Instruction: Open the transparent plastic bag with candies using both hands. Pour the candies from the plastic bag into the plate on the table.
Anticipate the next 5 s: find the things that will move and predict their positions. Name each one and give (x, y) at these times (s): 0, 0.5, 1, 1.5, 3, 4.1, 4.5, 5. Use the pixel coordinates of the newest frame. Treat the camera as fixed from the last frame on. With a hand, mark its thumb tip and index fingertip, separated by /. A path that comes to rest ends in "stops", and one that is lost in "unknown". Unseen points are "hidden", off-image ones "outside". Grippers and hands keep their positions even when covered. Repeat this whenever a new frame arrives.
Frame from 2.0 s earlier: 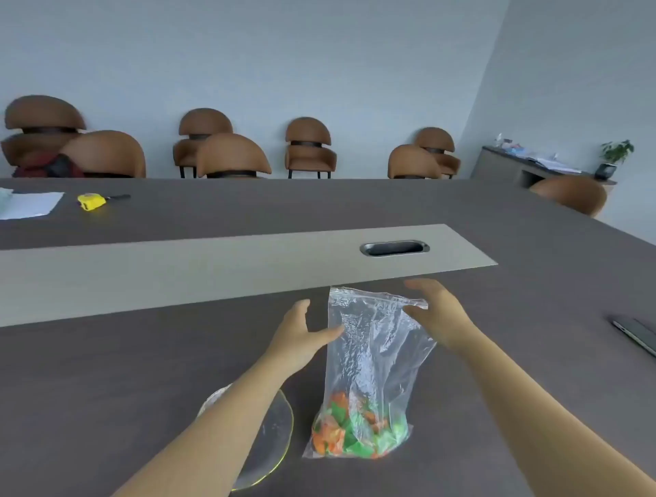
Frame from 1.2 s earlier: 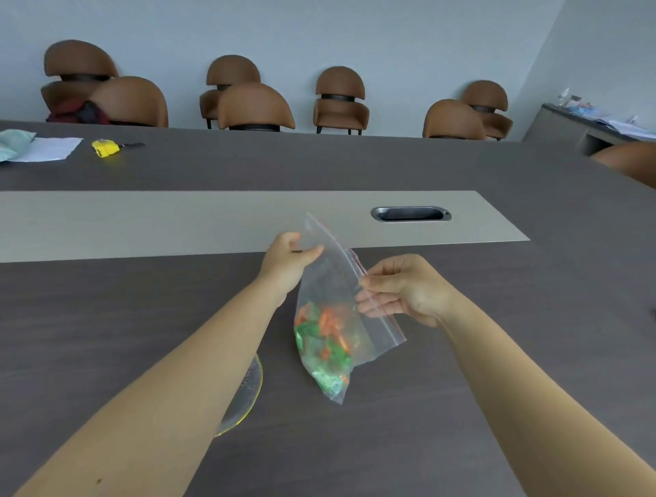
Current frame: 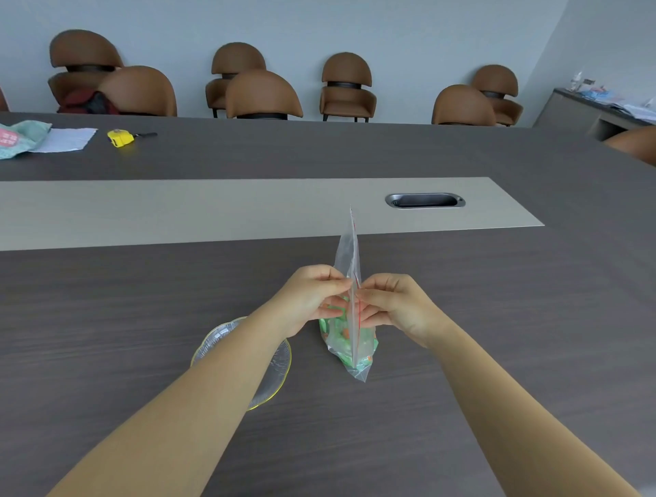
transparent zip plastic bag: (351, 307) (354, 302) (354, 291) (350, 311) (271, 388) (237, 428) (237, 408) (230, 413)
pile of orange and green candies: (348, 340) (348, 336) (343, 335) (336, 354) (274, 428) (249, 464) (250, 447) (248, 439)
left hand: (354, 280)/(353, 288) (345, 270)/(347, 276) (305, 233)/(301, 239) (339, 249)/(339, 255) (239, 349)/(233, 372) (213, 483)/(203, 472) (204, 436)/(213, 430) (201, 431)/(205, 446)
right hand: (352, 293)/(350, 300) (373, 274)/(376, 280) (423, 229)/(417, 234) (365, 296)/(364, 292) (328, 346)/(327, 370) (279, 457)/(287, 462) (274, 429)/(275, 426) (281, 415)/(275, 411)

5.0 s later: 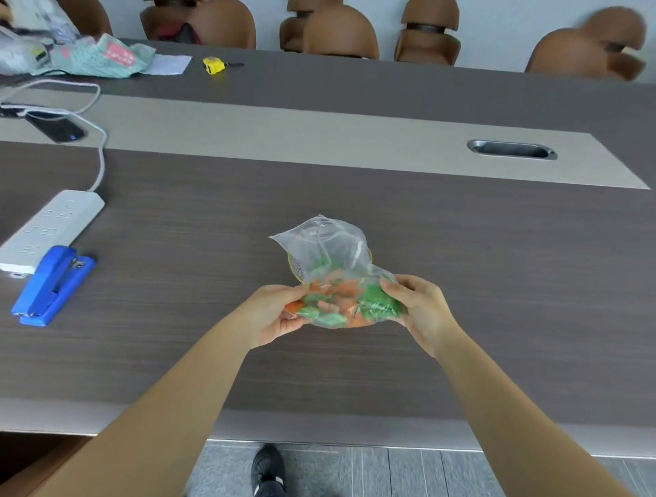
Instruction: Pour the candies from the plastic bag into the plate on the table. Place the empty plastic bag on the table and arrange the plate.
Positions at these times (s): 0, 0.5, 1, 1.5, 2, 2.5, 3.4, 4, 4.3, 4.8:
transparent zip plastic bag: (336, 275) (335, 258) (334, 241) (336, 233) (336, 220) (332, 196) (373, 145) (487, 265) (486, 280) (475, 289)
pile of orange and green candies: (344, 302) (349, 274) (335, 259) (336, 263) (334, 262) (330, 254) (326, 258) stops
single green wrapped candy: hidden hidden hidden hidden hidden hidden hidden (440, 237) (442, 241) (425, 238)
left hand: (312, 285)/(316, 295) (308, 268)/(316, 264) (297, 233)/(307, 232) (295, 217)/(298, 225) (300, 190)/(298, 196) (294, 158)/(288, 166) (336, 113)/(332, 109) (441, 282)/(453, 275) (451, 301)/(453, 291) (448, 302)/(437, 288)
right hand: (379, 282)/(371, 282) (385, 269)/(372, 256) (389, 235)/(378, 237) (398, 212)/(391, 212) (399, 190)/(389, 198) (396, 152)/(399, 155) (453, 112)/(458, 109) (545, 293)/(542, 281) (540, 314)/(531, 303) (535, 253)/(534, 246)

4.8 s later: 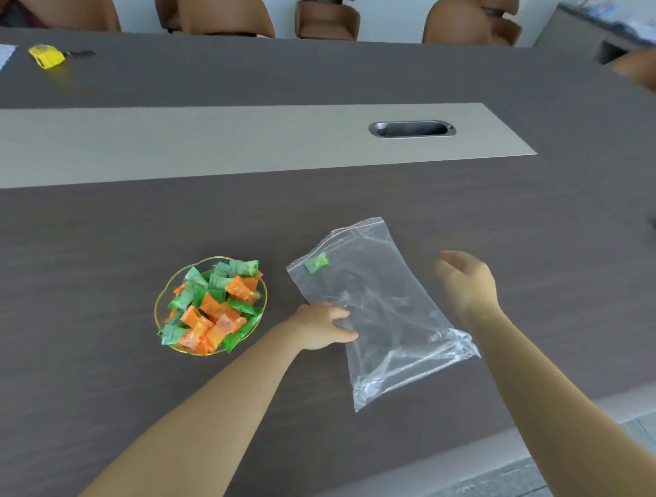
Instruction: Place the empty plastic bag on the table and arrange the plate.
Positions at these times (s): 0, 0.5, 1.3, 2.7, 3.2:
transparent zip plastic bag: (381, 313) (384, 315) (396, 315) (353, 266) hidden
gold-rimmed glass plate: (211, 305) (211, 305) (211, 305) (193, 227) (178, 148)
pile of orange and green candies: (212, 306) (212, 306) (212, 306) (199, 232) (183, 151)
single green wrapped candy: (317, 263) (317, 263) (306, 247) hidden hidden
left hand: (356, 331)/(348, 310) (309, 255)/(313, 254) (306, 254)/(300, 248) (151, 228)/(158, 229) (147, 147)/(154, 146)
right hand: (435, 262)/(436, 249) (362, 313)/(367, 273) (382, 306)/(379, 277) (231, 229)/(232, 224) (205, 155)/(213, 150)

